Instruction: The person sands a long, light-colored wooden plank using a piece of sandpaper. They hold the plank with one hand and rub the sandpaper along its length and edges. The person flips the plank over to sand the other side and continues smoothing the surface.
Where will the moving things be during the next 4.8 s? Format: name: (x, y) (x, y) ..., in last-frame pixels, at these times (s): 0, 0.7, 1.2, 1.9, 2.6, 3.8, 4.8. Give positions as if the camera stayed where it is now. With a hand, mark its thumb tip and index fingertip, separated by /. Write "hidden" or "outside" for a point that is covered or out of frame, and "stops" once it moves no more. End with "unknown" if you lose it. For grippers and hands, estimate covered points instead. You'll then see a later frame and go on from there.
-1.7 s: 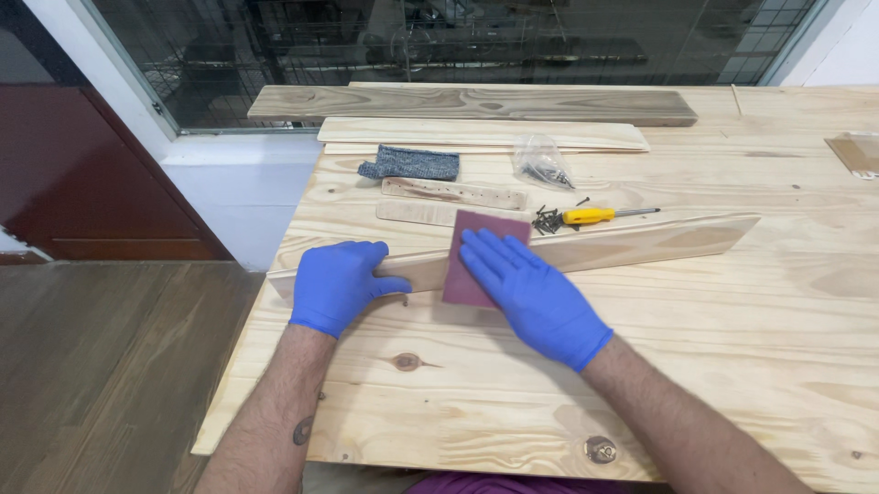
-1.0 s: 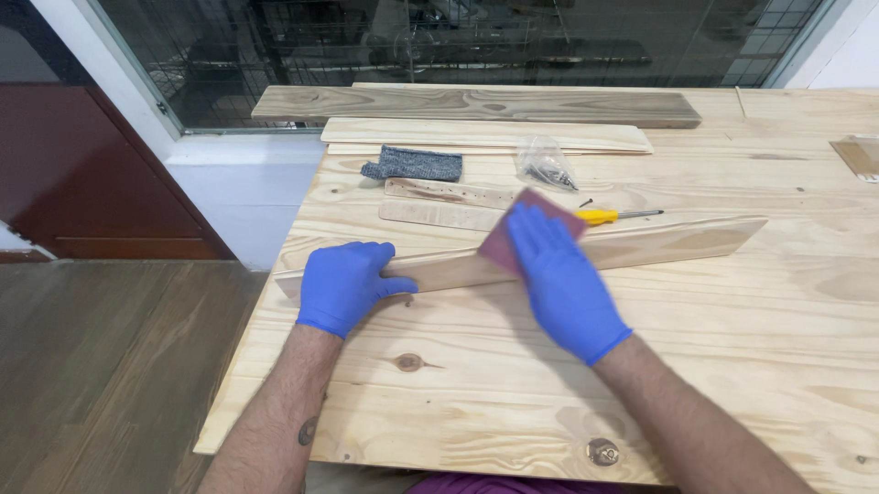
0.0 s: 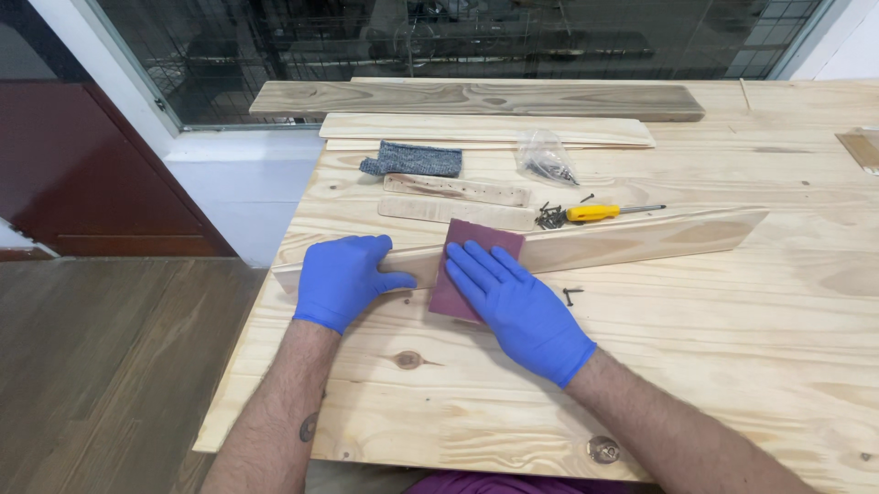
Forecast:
long light wooden plank: (525, 254) (497, 252) (488, 257) (481, 274) (443, 308) stops
maroon sandpaper: (477, 270) (533, 238) (587, 225) (658, 247) (661, 244) (671, 243) (691, 238)
pair of black screws: (570, 294) (570, 294) (570, 294) (570, 294) (570, 294) (554, 371) hidden
left hand: (413, 286)/(385, 261) (410, 289)/(382, 259) (383, 272)/(371, 255) (424, 316)/(429, 264) (511, 346)/(554, 336) (548, 366)/(554, 363) (366, 313)/(365, 265)
right hand: (497, 316)/(459, 273) (519, 279)/(528, 237) (575, 263)/(566, 229) (648, 258)/(634, 238) (688, 231)/(706, 261) (710, 222)/(714, 250) (714, 234)/(716, 229)

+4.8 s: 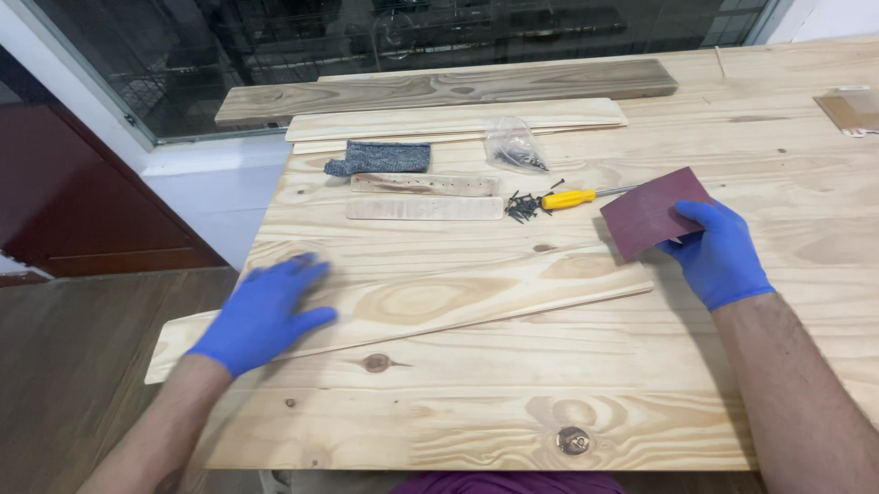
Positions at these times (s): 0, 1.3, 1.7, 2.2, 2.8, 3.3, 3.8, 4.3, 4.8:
long light wooden plank: (409, 302) (471, 313) (463, 311) (461, 311) stops
maroon sandpaper: (657, 214) (271, 321) (446, 312) (498, 301) (373, 328) (633, 295) (332, 320) (662, 297) (329, 319)
left hand: (331, 314)/(328, 265) (212, 319)/(219, 282) (208, 318)/(215, 283) stops
right hand: (679, 209)/(681, 204) (235, 400)/(222, 323) (423, 381)/(403, 306) (460, 374)/(450, 285) (354, 425)/(325, 334) (588, 346)/(587, 268) (310, 412)/(288, 323) (623, 353)/(614, 275) (296, 415)/(281, 322)

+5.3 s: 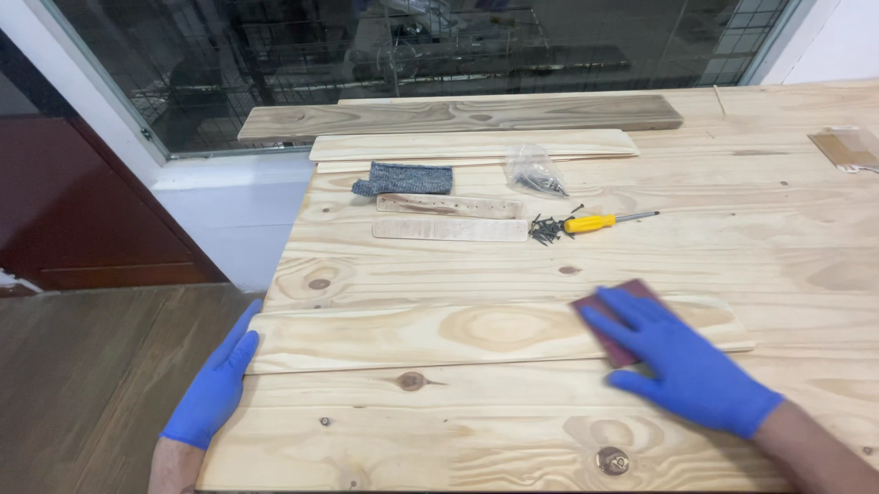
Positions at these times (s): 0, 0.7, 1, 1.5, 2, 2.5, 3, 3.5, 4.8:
maroon sandpaper: (625, 322) (456, 325) (478, 361) (660, 319) (451, 359) (642, 316) (481, 351) (573, 342) (484, 317)
left hand: (252, 333)/(256, 304) (255, 333)/(263, 303) (251, 336)/(259, 306) (251, 338)/(258, 307) (252, 336)/(263, 304) (251, 337)/(257, 307) (251, 336)/(259, 306) (273, 342)/(279, 304) (417, 386)/(425, 317)
right hand: (603, 375)/(579, 306) (428, 410)/(413, 319) (473, 460)/(435, 364) (618, 380)/(609, 297) (444, 454)/(407, 361) (606, 383)/(593, 299) (472, 439)/(434, 358) (548, 415)/(524, 333) (490, 337)/(470, 297)

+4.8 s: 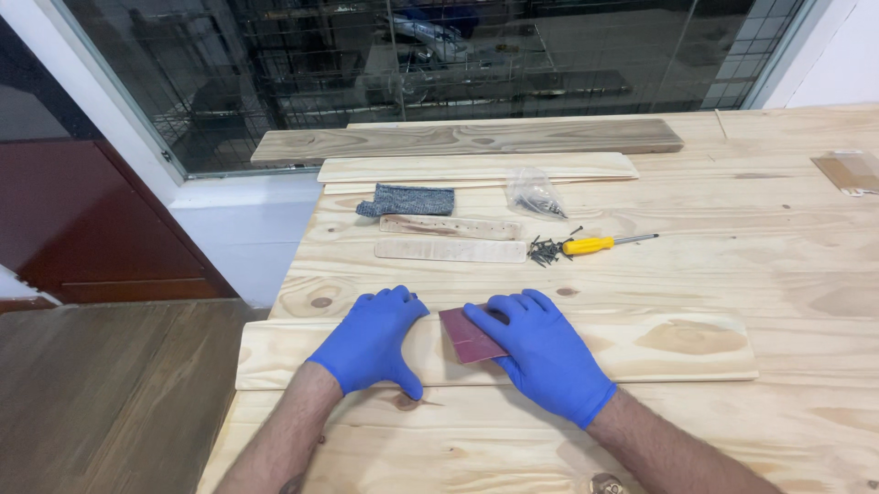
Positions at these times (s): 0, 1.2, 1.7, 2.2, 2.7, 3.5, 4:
long light wooden plank: (497, 349) (505, 372) stops
maroon sandpaper: (477, 333) (489, 359) (494, 382) (539, 358) (590, 366) (693, 346) (689, 332)
left hand: (411, 401)/(421, 333) (434, 392)/(411, 366) (428, 388)/(412, 367) (440, 393)/(416, 360) stops
right hand: (482, 354)/(463, 314) (504, 382)/(458, 328) (510, 410)/(466, 350) (550, 395)/(511, 330) (608, 409)/(569, 335) (673, 388)/(664, 323) (662, 361)/(671, 308)

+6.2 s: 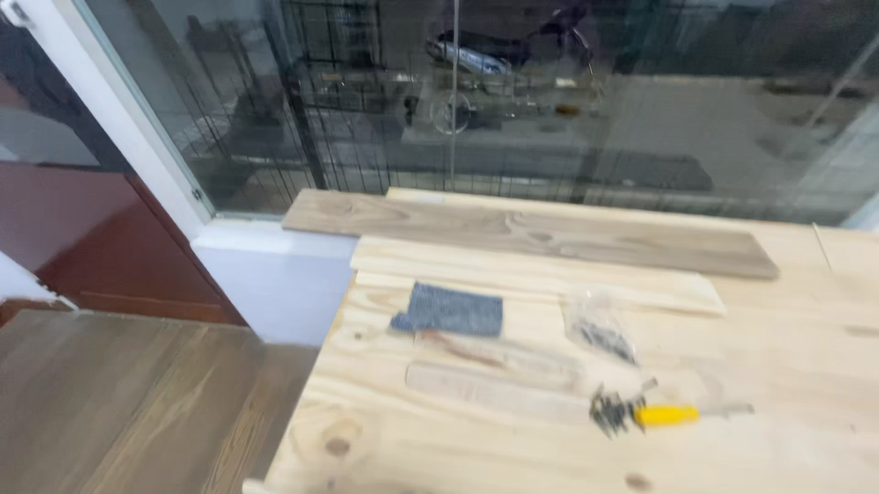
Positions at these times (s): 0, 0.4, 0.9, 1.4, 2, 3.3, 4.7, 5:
long light wooden plank: hidden (542, 374) (558, 358) (556, 346) stops
maroon sandpaper: hidden (527, 353) (532, 343) (513, 329) (512, 341) (640, 330) (530, 331) (513, 345)
left hand: (496, 472)/(484, 448) (476, 367)/(450, 352) (474, 344)/(442, 332) (466, 336)/(442, 326) (441, 329)/(444, 329) (491, 352)/(444, 330) (485, 343)/(446, 332) (440, 331)/(443, 329)
right hand: outside/(541, 458) (515, 386)/(499, 322) (508, 376)/(496, 316) (509, 355)/(489, 303) (515, 367)/(490, 312) (621, 366)/(615, 306) (531, 366)/(506, 310) (517, 379)/(490, 323)

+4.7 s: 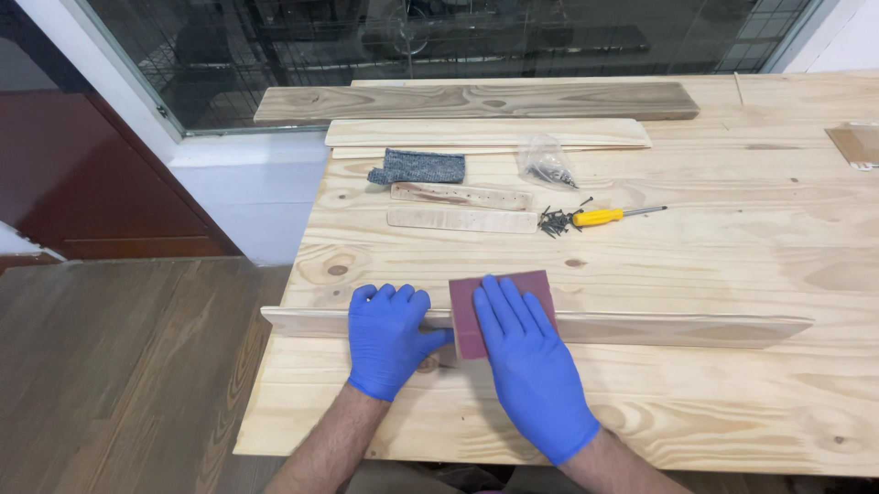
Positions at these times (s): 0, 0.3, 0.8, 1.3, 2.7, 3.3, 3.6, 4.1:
maroon sandpaper: (503, 314) (486, 329) (482, 323) (472, 309) (474, 320) (470, 329) (483, 332) (469, 317)
left hand: (459, 329)/(416, 321) (411, 320)/(413, 318) (421, 311)/(424, 297) (426, 318)/(458, 277) (502, 351)/(512, 292) (491, 360)/(498, 298) (503, 363)/(508, 302) (490, 347)/(495, 286)
right hand: (506, 350)/(476, 294) (492, 364)/(460, 308) (484, 357)/(458, 301) (479, 348)/(481, 275) (515, 341)/(575, 334) (517, 339)/(573, 330) stops

